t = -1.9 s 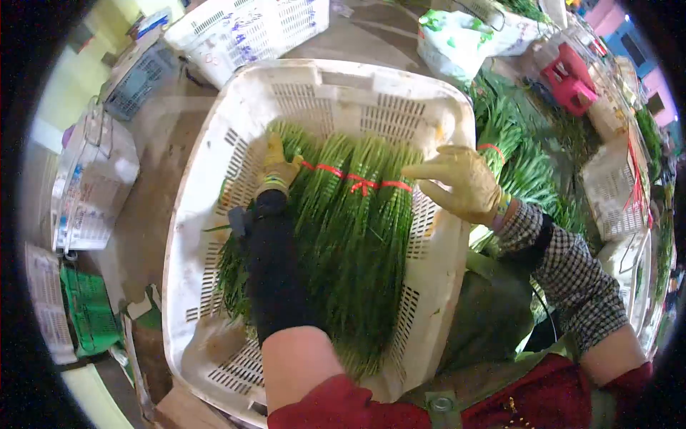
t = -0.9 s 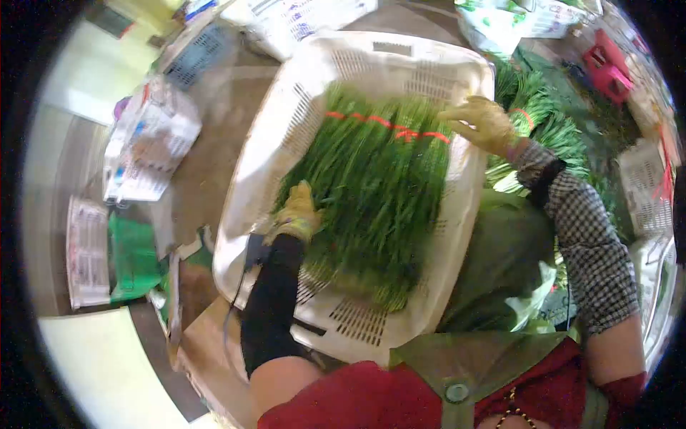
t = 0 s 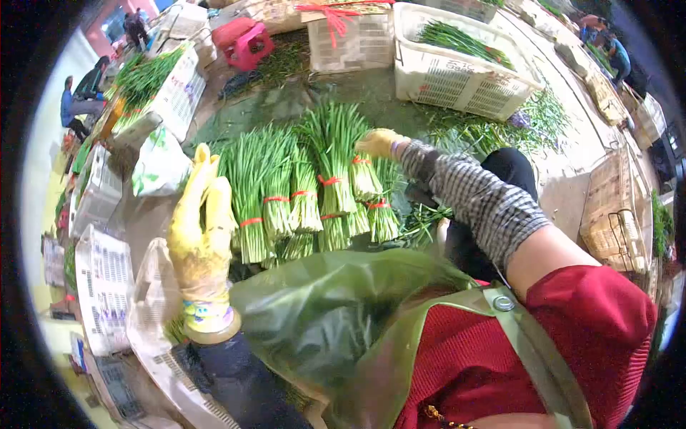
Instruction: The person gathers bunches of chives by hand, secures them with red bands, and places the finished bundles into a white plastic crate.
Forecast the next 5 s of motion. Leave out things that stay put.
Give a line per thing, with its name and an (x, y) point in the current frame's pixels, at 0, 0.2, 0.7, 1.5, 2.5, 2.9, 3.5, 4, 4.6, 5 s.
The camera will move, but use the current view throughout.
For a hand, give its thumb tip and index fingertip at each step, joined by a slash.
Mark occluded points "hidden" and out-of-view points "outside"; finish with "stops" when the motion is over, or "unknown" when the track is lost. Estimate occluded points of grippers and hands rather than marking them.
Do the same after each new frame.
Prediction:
chive bundle with red band: (332, 159) (332, 159) (327, 158) (302, 130) (316, 154) (308, 158) (294, 167) stops
left hand: (220, 187)/(213, 161) (290, 139)/(283, 121) (289, 158)/(284, 149) (286, 160)/(301, 161) (313, 190)/(314, 181) (310, 190)/(317, 182) (296, 192)/(304, 183) (293, 192)/(300, 184) stops
right hand: (359, 151)/(362, 150) (354, 171)/(359, 171) (320, 190)/(349, 162) (344, 165)/(334, 134) (354, 155)/(351, 157) (375, 107)/(376, 94) (381, 100)/(371, 95) (337, 188)/(342, 190) (339, 183)/(341, 191) (385, 116)/(377, 129)

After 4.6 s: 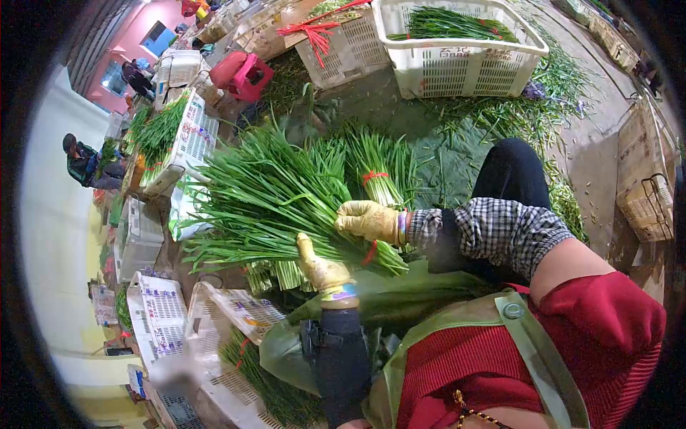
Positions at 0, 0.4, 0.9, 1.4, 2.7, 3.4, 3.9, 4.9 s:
chive bundle with red band: (298, 209) (296, 210) (302, 202) (303, 203) (312, 197) (316, 191) (329, 184) (317, 188)
left hand: (298, 236)/(310, 223) (298, 235)/(303, 224) (305, 236)/(310, 223) (306, 234)/(312, 221) (316, 232)/(318, 223) (323, 233)/(320, 223) (330, 233)/(324, 224) (330, 230)/(324, 222)
right hand: (337, 223)/(341, 229) (371, 143)/(370, 155) (338, 203)/(345, 204) (347, 201)/(347, 202) (378, 108)/(385, 96) (408, 100)/(416, 78) (370, 104)/(358, 100) (353, 171)/(359, 135)

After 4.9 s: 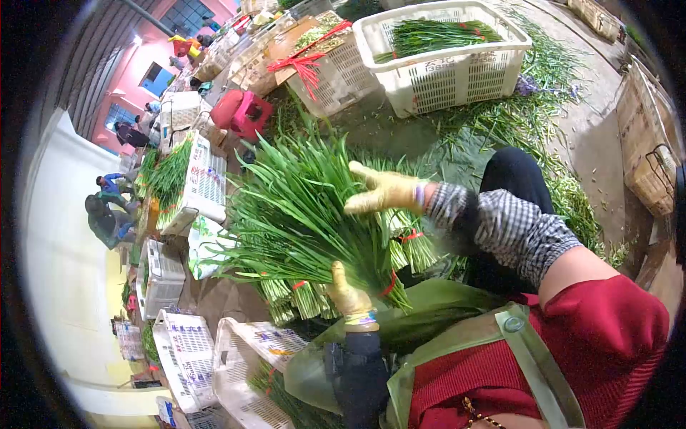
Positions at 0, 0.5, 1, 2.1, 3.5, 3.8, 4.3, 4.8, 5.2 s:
chive bundle with red band: (322, 225) (326, 224) (322, 226) (308, 213) (320, 233) (318, 234) (316, 231) (327, 227) (330, 225)
left hand: (337, 263)/(332, 255) (322, 265)/(330, 257) (318, 266)/(322, 253) (322, 256)/(316, 248) (336, 260)/(343, 247) (337, 258)/(344, 246) (331, 258)/(337, 246) stops
right hand: (351, 207)/(355, 168) (356, 211)/(354, 204) (354, 203)/(357, 191) (362, 258)/(350, 208) (342, 251)/(346, 194) (345, 239)/(346, 196) (338, 238)/(350, 191) (347, 224)/(347, 215) (350, 223)/(350, 223)

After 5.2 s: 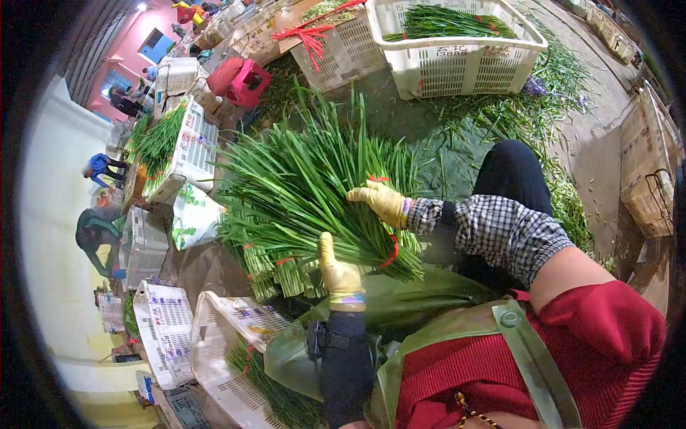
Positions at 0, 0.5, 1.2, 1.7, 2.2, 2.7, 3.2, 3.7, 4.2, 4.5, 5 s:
chive bundle with red band: (325, 198) (318, 202) (319, 202) (317, 202) (314, 202) (318, 197) (303, 203) (316, 201) (314, 202) (321, 198) (310, 206)
left hand: (324, 234)/(330, 222) (325, 235)/(336, 227) (314, 236)/(323, 224) (316, 236)/(322, 226) (336, 237)/(336, 225) (330, 234)/(332, 222) (333, 235)/(328, 228) (317, 236)/(326, 224) (338, 231)/(336, 225) (332, 235)/(331, 226) (316, 235)/(321, 225)
right hand: (347, 199)/(346, 199) (338, 206)/(338, 189) (346, 193)/(343, 197) (343, 194)/(344, 195) (337, 225)/(350, 161) (341, 207)/(350, 166) (330, 233)/(335, 172) (340, 200)/(339, 184) (327, 227)/(346, 159) (340, 203)/(344, 177) (342, 202)/(355, 160)

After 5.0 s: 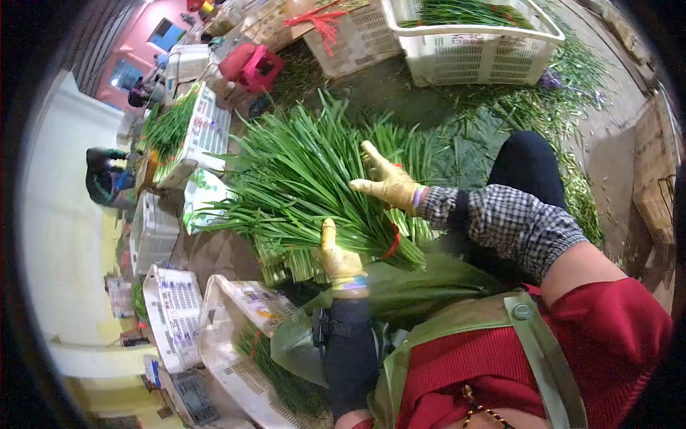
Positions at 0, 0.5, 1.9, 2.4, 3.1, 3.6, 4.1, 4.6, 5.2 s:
left hand: (327, 221)/(332, 211) (319, 218)/(302, 209) (325, 221)/(333, 209) (318, 223)/(331, 209) (341, 217)/(342, 212) (340, 223)/(330, 220) (342, 221)/(337, 215) stops
right hand: (354, 188)/(368, 146) (367, 230)/(367, 198) (356, 185)/(355, 173) (365, 177)/(361, 184) (354, 193)/(351, 188) (332, 213)/(315, 212) (346, 207)/(339, 182) (356, 197)/(351, 159) (348, 207)/(348, 174)

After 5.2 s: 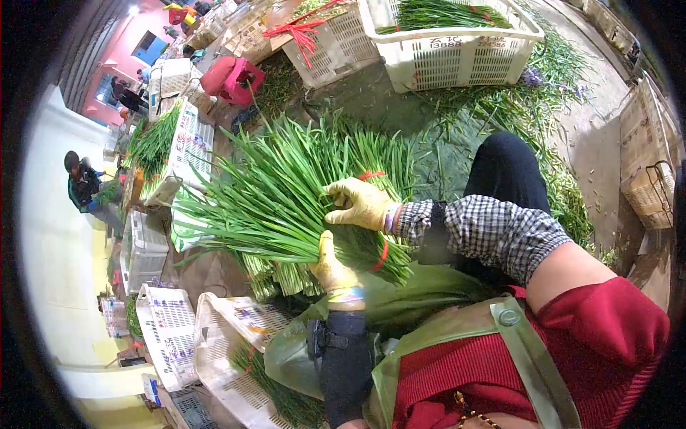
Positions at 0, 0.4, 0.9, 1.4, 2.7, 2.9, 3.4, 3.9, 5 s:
right hand: (330, 220)/(328, 187) (329, 228)/(338, 209) (337, 222)/(310, 186) (342, 228)/(324, 211) (339, 226)/(341, 212) (338, 228)/(333, 209) (342, 226)/(341, 225) (349, 226)/(349, 224) (339, 206)/(316, 189)

